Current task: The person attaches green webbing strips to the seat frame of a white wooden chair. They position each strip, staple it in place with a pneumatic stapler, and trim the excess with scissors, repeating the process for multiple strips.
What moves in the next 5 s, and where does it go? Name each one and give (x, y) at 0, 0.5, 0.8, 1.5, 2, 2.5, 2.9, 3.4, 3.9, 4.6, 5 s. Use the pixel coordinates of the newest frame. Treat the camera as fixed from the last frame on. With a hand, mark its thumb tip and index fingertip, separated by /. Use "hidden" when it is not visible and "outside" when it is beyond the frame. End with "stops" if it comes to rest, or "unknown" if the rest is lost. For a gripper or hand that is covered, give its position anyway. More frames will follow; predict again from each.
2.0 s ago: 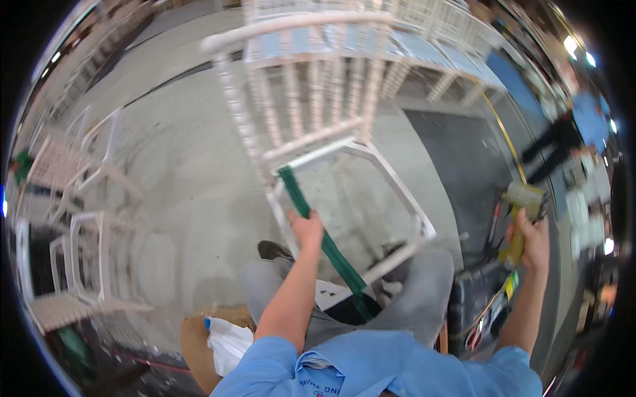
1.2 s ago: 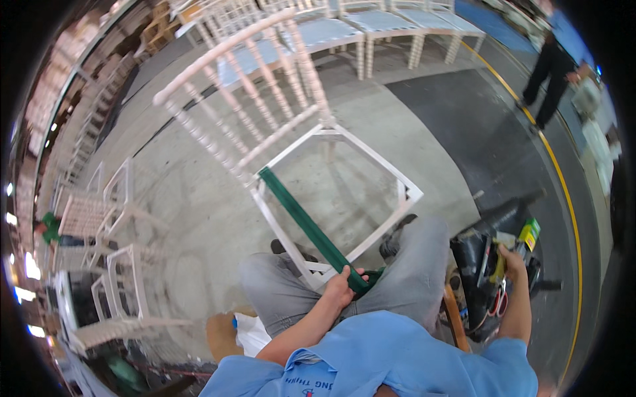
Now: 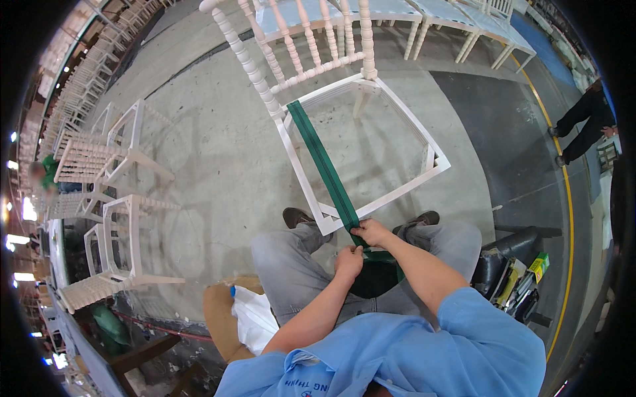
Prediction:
yellow pneumatic stapler: (511, 281) (511, 281) (511, 281) (511, 281) (511, 281) (511, 281) (511, 281) (508, 286) (520, 258) (387, 225) (386, 226)
green webbing strip: (327, 171) (317, 158) (314, 157) (321, 173) (313, 182) (312, 177) (321, 172) (324, 170) (322, 167) (331, 160) (330, 160)
left hand: (359, 242)/(357, 245) (355, 225)/(350, 194) (355, 225)/(352, 194) (307, 201)/(301, 190) (330, 213)/(332, 217) (334, 216)/(335, 220) (332, 209)/(334, 214) (350, 206)/(349, 210) (350, 211)/(351, 211) (357, 205)/(356, 209) (357, 201)/(357, 208)
right hand: (347, 232)/(347, 230) (350, 230)/(349, 223) (359, 213)/(342, 226) (333, 207)/(325, 213) (340, 227)/(339, 234) (327, 193)/(323, 202) (359, 223)/(356, 234) (509, 289)/(515, 291) (510, 259)/(519, 248) (370, 224)/(380, 216) (367, 228)/(374, 219)

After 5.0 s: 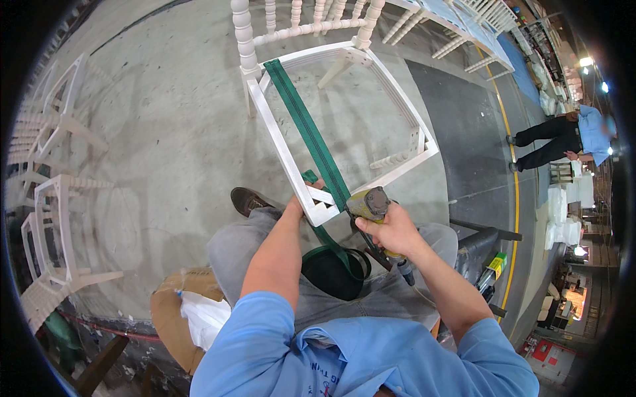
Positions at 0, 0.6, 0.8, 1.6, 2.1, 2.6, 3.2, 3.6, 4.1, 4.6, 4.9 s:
yellow pneumatic stapler: (378, 222) (440, 232) (450, 241) (392, 222) (378, 218) (419, 225) (494, 295) (493, 285) stops
red-handled scissors: (460, 314) (460, 314) (460, 314) (460, 314) (460, 314) (460, 314) (460, 314) (460, 314) (459, 324) (447, 270) (371, 245)
green webbing strip: (308, 133) (308, 137) (308, 137) (303, 131) (306, 131) (309, 130) (300, 137) (291, 128) (278, 160) (287, 167) (292, 166)
left hand: (327, 184)/(326, 191) (308, 197)/(308, 197) (325, 218)/(326, 215) (320, 167)/(330, 175) (321, 169)/(333, 176) (322, 170)/(334, 177) (338, 197)/(344, 210) (328, 180)/(336, 192) (316, 224)/(320, 234) (299, 234)/(310, 237) (307, 236)/(316, 234)
right hand: (357, 223)/(361, 212) (414, 223)/(417, 221) (428, 227)/(429, 227) (366, 213)/(372, 212) (356, 214)/(362, 209) (391, 214)/(394, 209) (490, 268)/(481, 269) (470, 279)/(467, 283) (460, 322)/(468, 313) (433, 273)/(442, 246) (369, 255)/(365, 231)

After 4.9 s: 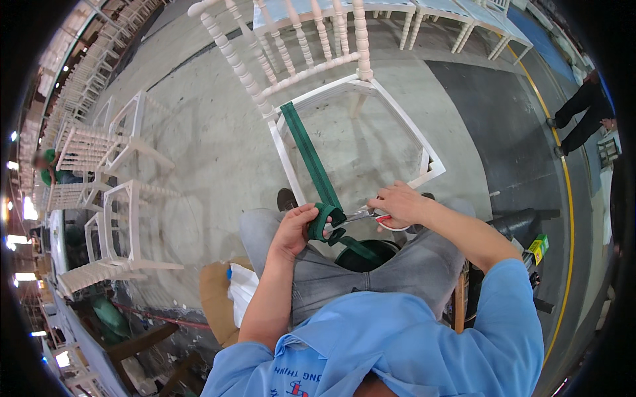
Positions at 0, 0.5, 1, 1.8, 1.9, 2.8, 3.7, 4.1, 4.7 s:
white wooden chair frame: (323, 93) (323, 93) (323, 93) (318, 97) (318, 102) stops
red-handled scissors: (375, 216) (364, 219) (470, 208) (492, 307) stops
green webbing strip: (311, 161) (311, 161) (291, 170) stops
green webbing strip: hidden hidden (409, 229) (382, 211) (377, 221) (370, 201) (383, 201) (384, 185) (370, 171)
left hand: (315, 207)/(325, 207) (318, 211)/(327, 207) (403, 230)/(409, 221) (371, 228)/(365, 221) (367, 238)/(359, 233) (363, 191)/(365, 187) (370, 186)/(367, 180) (368, 147)/(366, 145) (348, 103)/(345, 105)
right hand: (379, 230)/(373, 208) (369, 229)/(359, 213) (455, 216)/(471, 201) (507, 279)/(517, 272) (506, 261)/(515, 253) (386, 216)/(380, 208) (386, 182)/(386, 175) (379, 149)/(378, 143) (363, 128)/(368, 108)

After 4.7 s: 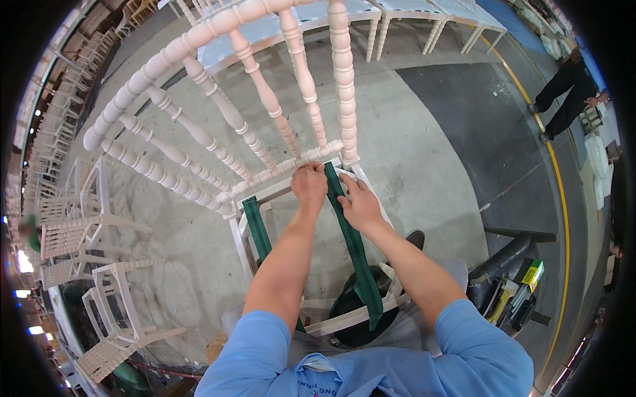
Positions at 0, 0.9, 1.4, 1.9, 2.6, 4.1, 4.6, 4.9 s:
yellow pneumatic stapler: (503, 301) (503, 301) (503, 297) (518, 286) (349, 189) (340, 187) (339, 192) (346, 188)
green webbing strip: (355, 245) (351, 244) (354, 241) (360, 238) (358, 238) (364, 234) stops
left hand: (320, 164)/(317, 166) (328, 186)/(322, 166) (326, 185)/(322, 164) (330, 184)/(328, 162) (330, 186)/(330, 164) (339, 189)/(337, 189) stops
right hand: (341, 199)/(344, 172) (376, 194)/(376, 178) (498, 297)/(504, 297) (509, 281)/(518, 267) (337, 170)/(343, 175) (326, 173)/(334, 180) (328, 176)/(337, 182) (333, 174)/(343, 180)

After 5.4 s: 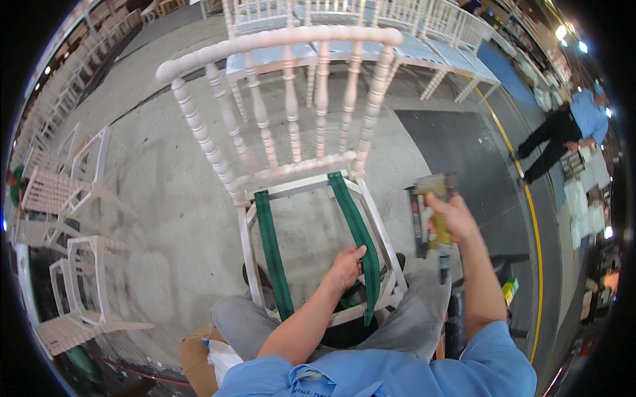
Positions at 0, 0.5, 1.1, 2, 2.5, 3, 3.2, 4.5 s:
yellow pneumatic stapler: (433, 212) (495, 300) (480, 316) stops
green webbing strip: (363, 240) (342, 243) (342, 242) (336, 223) (338, 219) (332, 220) (332, 221) (318, 230)
left hand: (366, 245)/(372, 247) (359, 299)/(362, 303) (354, 280)/(364, 283) (366, 278)/(346, 270) (370, 281)/(348, 277) (366, 281)/(342, 277) (369, 284)/(346, 280) (353, 262)/(355, 263)
right hand: (426, 193)/(425, 196) (496, 282)/(491, 284) (492, 292)/(495, 290) (358, 291)/(361, 289) (369, 276)/(365, 289) (359, 267)/(348, 264) (365, 264)/(356, 259) (352, 265)/(345, 265)

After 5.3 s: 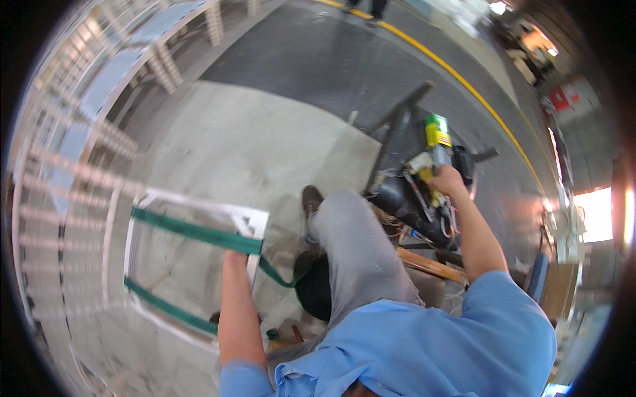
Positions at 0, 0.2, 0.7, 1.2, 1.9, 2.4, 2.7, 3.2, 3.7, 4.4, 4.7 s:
yellow pneumatic stapler: (427, 183) (423, 178) (315, 210) (277, 238) (279, 241) (288, 218) (289, 219) (275, 236) (273, 241) (397, 151) (417, 179)
green webbing strip: (197, 232) (193, 230) (197, 226) (198, 223) (201, 220) (194, 229) (199, 227) (186, 237) (184, 235) (184, 239) (196, 232)
left hand: (238, 218)/(245, 213) (232, 217)/(239, 211) (236, 210)/(244, 204) (241, 208)/(251, 204) (256, 220)/(264, 221) (287, 255)/(277, 247) (294, 253)/(283, 243) (222, 247)/(232, 242) (224, 246)/(235, 240) (229, 264)/(232, 261) (239, 261)/(243, 261)
right hand: (426, 182)/(436, 176) (417, 183)/(421, 175) (303, 219)/(302, 205) (265, 252)/(266, 239) (266, 256)/(266, 243) (269, 229)/(275, 219) (272, 231)/(278, 221) (259, 251)/(263, 238) (258, 258)/(261, 242) (382, 139)/(383, 140) (408, 156)/(403, 166)

